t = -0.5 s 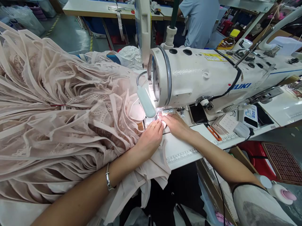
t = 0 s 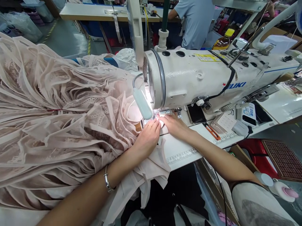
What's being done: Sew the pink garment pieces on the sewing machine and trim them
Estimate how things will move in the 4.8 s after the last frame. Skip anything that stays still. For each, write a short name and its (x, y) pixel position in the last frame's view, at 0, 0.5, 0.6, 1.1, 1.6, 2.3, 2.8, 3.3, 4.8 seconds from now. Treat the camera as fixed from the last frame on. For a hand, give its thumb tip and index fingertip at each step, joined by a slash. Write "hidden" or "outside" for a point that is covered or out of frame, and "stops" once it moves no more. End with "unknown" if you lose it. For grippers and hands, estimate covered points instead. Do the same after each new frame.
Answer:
pale pink garment piece: (147, 122) (146, 121) (146, 121) (153, 133) (153, 134) (155, 136) (154, 135) (154, 135) (157, 134)
left hand: (155, 130)/(161, 123) (157, 128)/(159, 122) (157, 129)/(159, 122) (149, 124)/(152, 125) (152, 124)/(155, 122) (155, 128)/(155, 131) (149, 129)/(156, 125) (150, 126)/(154, 124) (149, 121)/(153, 116)
right hand: (164, 120)/(156, 119) (163, 120)/(155, 119) (163, 120)/(156, 118) (169, 123)/(159, 123) (168, 121)/(159, 120) (167, 124)/(159, 128) (165, 126)/(158, 129) (167, 125)/(157, 126) (167, 120)/(161, 121)

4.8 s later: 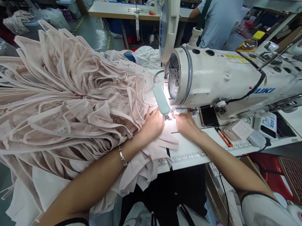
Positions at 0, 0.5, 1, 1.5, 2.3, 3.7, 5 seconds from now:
pale pink garment piece: hidden hidden hidden hidden hidden (165, 124) (157, 123)
small printed care label: hidden hidden hidden hidden hidden (258, 129) (174, 120)
left hand: (161, 118)/(164, 114) (161, 119)/(164, 117) (161, 119)/(164, 117) (161, 119)/(164, 115) (159, 117)/(159, 112) (159, 127)/(167, 126) (163, 132)/(172, 127)
right hand: (177, 120)/(171, 120) (181, 122)/(168, 117) (180, 122)/(167, 117) (181, 122)/(168, 115) (176, 119)/(170, 118) (249, 124)/(242, 125) (175, 120)/(175, 123)

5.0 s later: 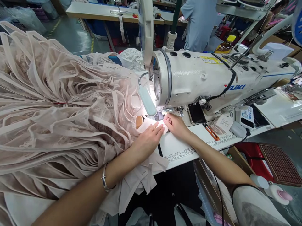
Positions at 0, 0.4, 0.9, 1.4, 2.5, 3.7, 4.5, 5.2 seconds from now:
pale pink garment piece: (147, 125) (146, 124) (154, 125) (153, 123) (152, 121) (157, 129) stops
small printed care label: (165, 120) (164, 120) (162, 117) (160, 116) (159, 116) (159, 119) stops
left hand: (154, 133)/(163, 127) (155, 133)/(162, 127) (158, 131)/(161, 131) (156, 130)/(163, 124) (157, 127)/(160, 121) (156, 124)/(158, 125) (155, 125)/(154, 130) (150, 126)/(156, 125)
right hand: (165, 120)/(165, 123) (165, 120)/(164, 123) (166, 124)/(160, 124) (171, 122)/(158, 119) (166, 121)/(157, 118) (170, 121)/(161, 121) (169, 123)/(161, 127) (166, 125)/(160, 128)

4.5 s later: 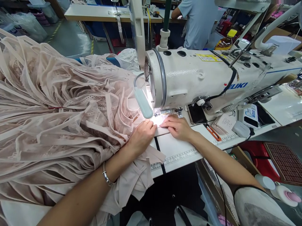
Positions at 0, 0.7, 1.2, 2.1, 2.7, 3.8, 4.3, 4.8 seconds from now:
left hand: (154, 127)/(153, 131) (149, 127)/(155, 126) (149, 125)/(155, 125) (157, 127)/(152, 122) (154, 120)/(153, 114) stops
right hand: (169, 124)/(160, 128) (165, 126)/(159, 129) (167, 125)/(157, 125) (168, 123)/(157, 119) (169, 121)/(163, 121) (169, 122)/(158, 117) stops

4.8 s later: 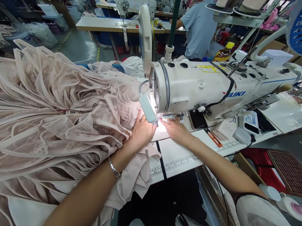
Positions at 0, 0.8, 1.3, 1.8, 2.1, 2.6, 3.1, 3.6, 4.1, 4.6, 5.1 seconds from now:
pale pink garment piece: hidden hidden (154, 137) (152, 130) (151, 129) (157, 132) (150, 128) (148, 129) (147, 127) (154, 129) (153, 127)
small printed care label: hidden hidden hidden (227, 125) (237, 121) (176, 129) (165, 123) (164, 124) (162, 127) (162, 121) (161, 121)
left hand: (154, 123)/(155, 119) (143, 122)/(147, 126) (148, 157)/(153, 157) (148, 140)/(149, 139) (148, 135)/(158, 133) (156, 141)/(162, 135) (154, 136)/(160, 130) (153, 139)/(161, 132) (153, 137)/(161, 132) (159, 136)/(163, 131) (158, 135)/(162, 129)
right hand: (170, 126)/(159, 120) (161, 133)/(158, 130) (170, 137)/(172, 137) (222, 131)/(223, 129) (232, 125)/(228, 122) (175, 130)/(176, 133) (166, 128)/(166, 129) (163, 125)/(164, 129) (162, 128)/(161, 130) (166, 127)/(159, 126) (167, 126)/(158, 124)

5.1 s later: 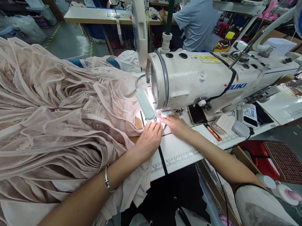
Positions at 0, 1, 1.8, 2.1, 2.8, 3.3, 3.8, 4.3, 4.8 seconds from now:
pale pink garment piece: (152, 124) (151, 123) (157, 131) stops
left hand: (158, 131)/(162, 125) (155, 130)/(160, 123) (149, 124)/(152, 124) (152, 125)/(153, 126) (153, 124)/(157, 124) (155, 126)/(156, 128) (154, 126)/(157, 128) (149, 129)/(156, 127) (152, 127)/(155, 126)
right hand: (167, 122)/(157, 121) (165, 121)/(156, 118) (168, 124)/(159, 125) (168, 123)/(159, 123) (169, 122)/(161, 124) (169, 122)/(161, 125) (169, 122)/(161, 126) (166, 126)/(159, 130) (168, 125)/(158, 127)

